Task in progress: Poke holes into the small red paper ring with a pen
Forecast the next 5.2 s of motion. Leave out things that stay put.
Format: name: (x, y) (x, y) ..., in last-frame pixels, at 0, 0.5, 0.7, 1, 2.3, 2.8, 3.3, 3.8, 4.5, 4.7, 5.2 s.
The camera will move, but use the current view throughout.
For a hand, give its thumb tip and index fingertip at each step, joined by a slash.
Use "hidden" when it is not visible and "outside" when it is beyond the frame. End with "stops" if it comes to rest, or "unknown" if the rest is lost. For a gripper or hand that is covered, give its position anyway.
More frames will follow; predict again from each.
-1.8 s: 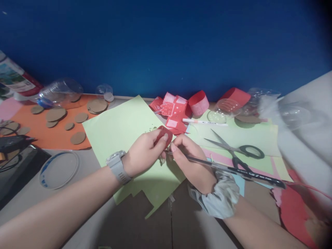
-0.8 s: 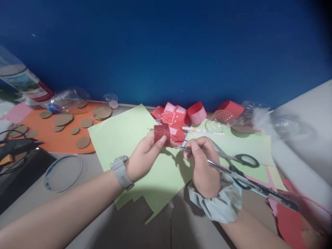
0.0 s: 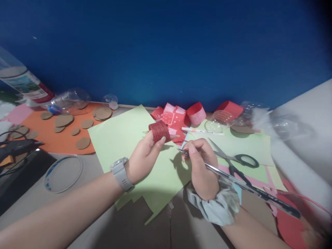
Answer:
small red paper ring with dark markings: (160, 131) (167, 145) stops
black and clear pen: (236, 181) (236, 178) (233, 169) (231, 160) (232, 167) (231, 166) (229, 164) (229, 165) (229, 166) stops
left hand: (167, 136)/(176, 131) (173, 143)/(172, 155) (173, 146)/(172, 156) (173, 147)/(171, 155) (173, 143)/(171, 163) (173, 143)/(171, 163) stops
right hand: (190, 143)/(187, 153) (187, 143)/(185, 154) (184, 141)/(184, 153) (184, 142)/(186, 154) (182, 143)/(184, 155) (182, 143)/(183, 155) (181, 144)/(183, 156) (179, 145)/(181, 157) stops

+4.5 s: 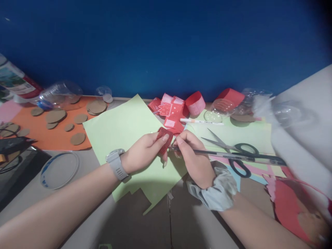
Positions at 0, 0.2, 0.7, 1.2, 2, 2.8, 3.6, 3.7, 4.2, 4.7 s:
black and clear pen: (229, 155) (230, 156) (230, 157) (230, 158) (230, 160) (232, 169) (232, 178) (234, 179) stops
right hand: (177, 137)/(180, 149) (177, 137)/(180, 150) (177, 137)/(180, 150) (177, 138)/(179, 150) (176, 139)/(179, 152) (175, 142)/(177, 154) (173, 146)/(175, 157) stops

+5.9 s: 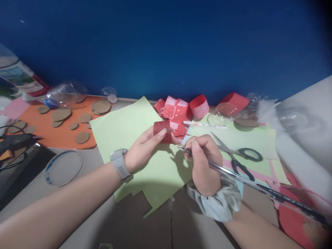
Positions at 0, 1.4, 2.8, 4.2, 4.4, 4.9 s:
small red paper ring with dark markings: (162, 131) (169, 142) (170, 142) (164, 134) (165, 136) (167, 139)
black and clear pen: (249, 183) (245, 172) (245, 184) (248, 182) (248, 181) (248, 175)
left hand: (167, 128)/(177, 138) (176, 143)/(173, 160) (177, 143)/(172, 157) (170, 130)/(176, 144) (172, 133)/(176, 145) (176, 140)/(174, 152)
right hand: (193, 141)/(189, 152) (182, 144)/(184, 157) (177, 148)/(179, 161) (194, 141)/(189, 154) stops

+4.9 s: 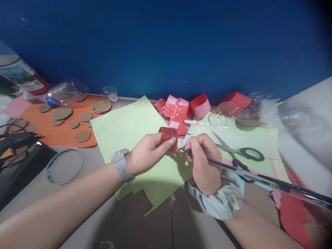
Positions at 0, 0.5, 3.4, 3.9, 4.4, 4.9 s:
small red paper ring with dark markings: (169, 138) (172, 141) (173, 146) (173, 146) (173, 146) (168, 137)
black and clear pen: (250, 174) (250, 166) (246, 169) (244, 169) (246, 172) (247, 175)
left hand: (177, 139)/(175, 152) (179, 142)/(183, 152) (181, 149)/(179, 165) (181, 148)/(178, 164) (182, 146)/(179, 162) (177, 138)/(181, 143)
right hand: (193, 140)/(190, 152) (213, 136)/(194, 150) (192, 144)/(187, 159) (192, 145)/(186, 160) unknown

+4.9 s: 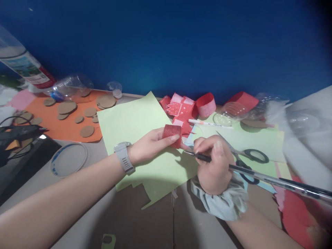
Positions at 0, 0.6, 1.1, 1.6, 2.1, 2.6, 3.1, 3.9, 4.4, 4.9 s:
small red paper ring with dark markings: (172, 135) (175, 136) (176, 140) (177, 142) stops
black and clear pen: (255, 175) (257, 177) (258, 177) (255, 164) (254, 165) (251, 169) (249, 169) (247, 168) stops
left hand: (182, 136)/(185, 141) (184, 141)/(185, 148) (184, 141)/(183, 153) (185, 147)/(181, 163) (185, 147)/(181, 163) (185, 147)/(180, 163) (183, 147)/(180, 164) (184, 147)/(182, 162) stops
right hand: (214, 141)/(200, 155) (210, 142)/(198, 156) (209, 140)/(198, 155) (205, 138)/(195, 155) (202, 139)/(193, 155) (203, 139)/(192, 155) (201, 141)/(191, 156) (199, 142)/(190, 157) (195, 142)/(189, 158) (196, 142)/(189, 156)

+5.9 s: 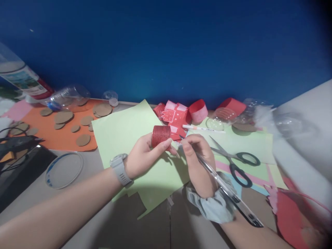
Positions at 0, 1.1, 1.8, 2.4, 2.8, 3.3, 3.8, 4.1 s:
small red paper ring with dark markings: (161, 136) (172, 142) (175, 137) stops
black and clear pen: (220, 182) (223, 195) (220, 195) (223, 193) (220, 191) stops
left hand: (172, 139)/(174, 149) (181, 163)/(185, 145) (170, 139)/(168, 145) (173, 142)/(169, 149) (171, 139)/(169, 145) (171, 140)/(169, 147) (172, 140)/(167, 149) (172, 141)/(165, 151)

